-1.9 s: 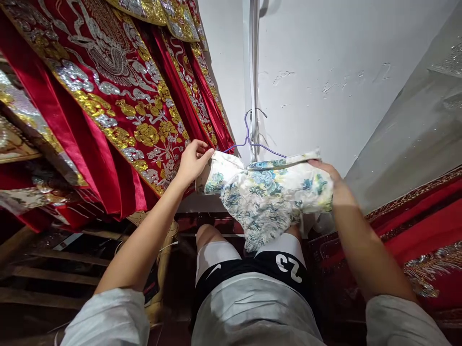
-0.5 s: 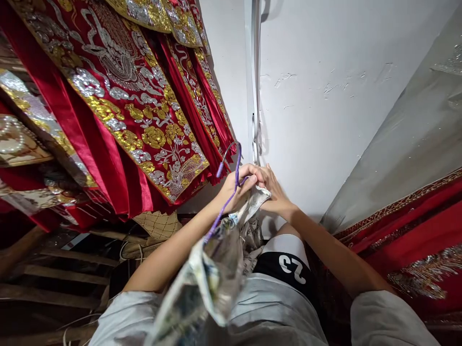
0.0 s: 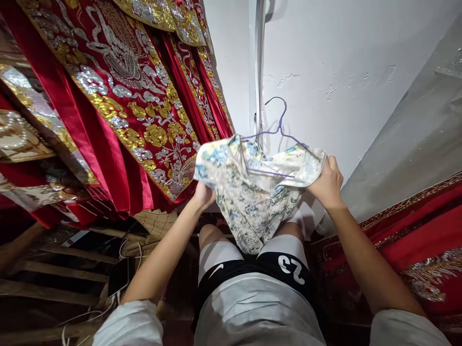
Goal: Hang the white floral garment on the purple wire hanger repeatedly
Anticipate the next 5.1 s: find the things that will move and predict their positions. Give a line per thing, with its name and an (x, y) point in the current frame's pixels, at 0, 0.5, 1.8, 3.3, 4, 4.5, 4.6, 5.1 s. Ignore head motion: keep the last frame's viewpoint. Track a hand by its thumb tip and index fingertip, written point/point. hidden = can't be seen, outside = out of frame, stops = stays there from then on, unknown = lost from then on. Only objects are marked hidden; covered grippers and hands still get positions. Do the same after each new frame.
white floral garment: (254, 192) (254, 196) (257, 192) (257, 196) (255, 195) (265, 187) (266, 192) (257, 223)
purple wire hanger: (277, 146) (261, 152) stops
right hand: (302, 172)/(310, 158) (261, 194)/(265, 164) (265, 184)/(266, 194) (269, 159)/(263, 174) (258, 173)/(260, 181) (263, 195)/(264, 202) (264, 202)/(265, 209) (274, 186)/(253, 202)

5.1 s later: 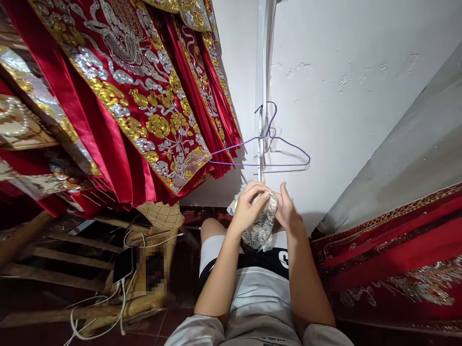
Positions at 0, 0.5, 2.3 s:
white floral garment: (260, 219) (266, 206) (274, 194)
left hand: (270, 194)/(272, 195) (243, 211)/(232, 217) (239, 152)/(243, 148)
right hand: (279, 182)/(256, 197) (280, 167)/(280, 162) (320, 171)/(301, 179)

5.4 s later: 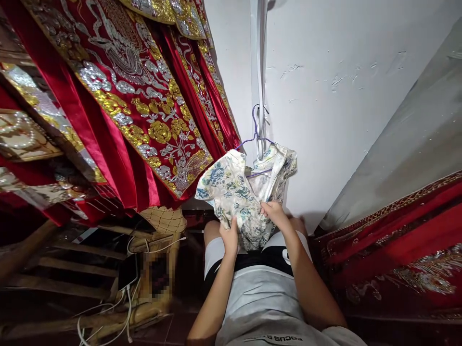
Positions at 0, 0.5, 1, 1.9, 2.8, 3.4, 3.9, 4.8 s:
white floral garment: (247, 196) (256, 188) (254, 190) (252, 183) (260, 224) (254, 213) (248, 207) (268, 195)
right hand: (262, 206)/(263, 215) (253, 210)/(256, 223) (250, 154)/(253, 167) (258, 192)/(259, 201) (258, 207)/(255, 201) (269, 178)/(265, 177) (270, 180)/(266, 179) (302, 164)/(304, 163)

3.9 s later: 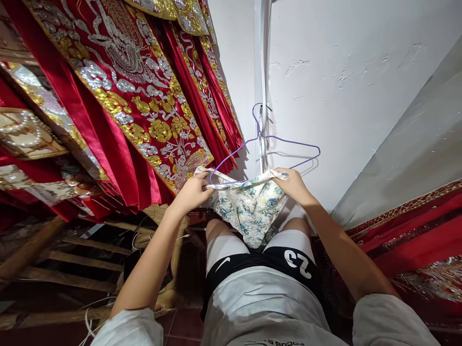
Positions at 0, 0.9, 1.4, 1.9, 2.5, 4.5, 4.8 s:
white floral garment: (250, 206) (270, 194) (271, 194) (271, 189) (276, 176) (264, 193) (259, 191)
purple wire hanger: (261, 149) (261, 145) (259, 143) (257, 141) (253, 130) (263, 143) (263, 143)
left hand: (213, 188)/(213, 192) (225, 159)/(231, 157) (222, 151)/(227, 149) (234, 148)/(236, 143) (238, 140)/(236, 146) (244, 210)/(242, 208) (246, 212)/(245, 209)
right hand: (272, 179)/(268, 178) (306, 163)/(308, 161) (307, 166)/(312, 165) (303, 167)/(286, 167) (334, 129)/(308, 126) (284, 186)/(292, 163) (263, 195)/(266, 211)

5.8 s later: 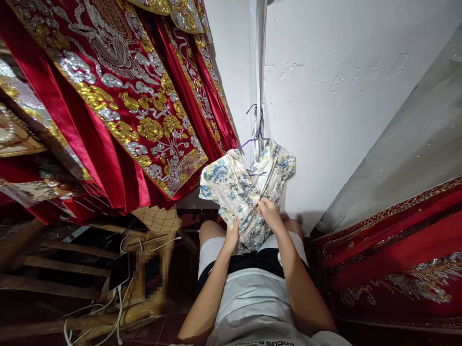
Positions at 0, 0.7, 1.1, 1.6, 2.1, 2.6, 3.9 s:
white floral garment: (248, 191) (256, 186) (251, 188) (256, 193) (260, 190) (265, 211) (252, 207)
left hand: (239, 215)/(236, 211) (256, 212)/(257, 213) (250, 214)/(251, 217) (256, 152)/(257, 154) unknown
right hand: (257, 203)/(261, 209) (257, 208)/(255, 214) (263, 153)/(261, 159) (260, 161)/(258, 169) (259, 198)/(259, 206) (270, 180)/(255, 191) (288, 179)/(289, 183)

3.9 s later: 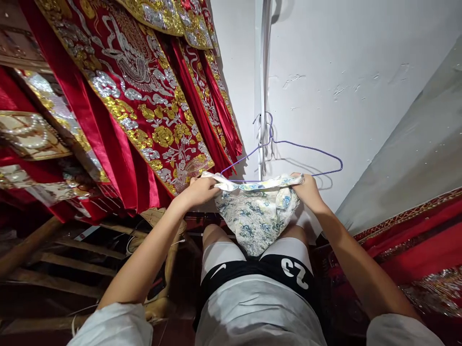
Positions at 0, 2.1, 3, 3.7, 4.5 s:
white floral garment: (256, 210) (268, 195) (272, 256) (248, 189) (256, 199)
purple wire hanger: (274, 154) (264, 147) (244, 200) (249, 129) (258, 155)
left hand: (221, 191)/(217, 195) (230, 154)/(229, 157) (261, 191)/(257, 193) (210, 191)/(222, 193) (240, 217)/(240, 216)
right hand: (292, 184)/(293, 188) (324, 165)/(307, 172) (281, 210)/(276, 193) (274, 148)/(287, 130) (259, 204)/(261, 219)

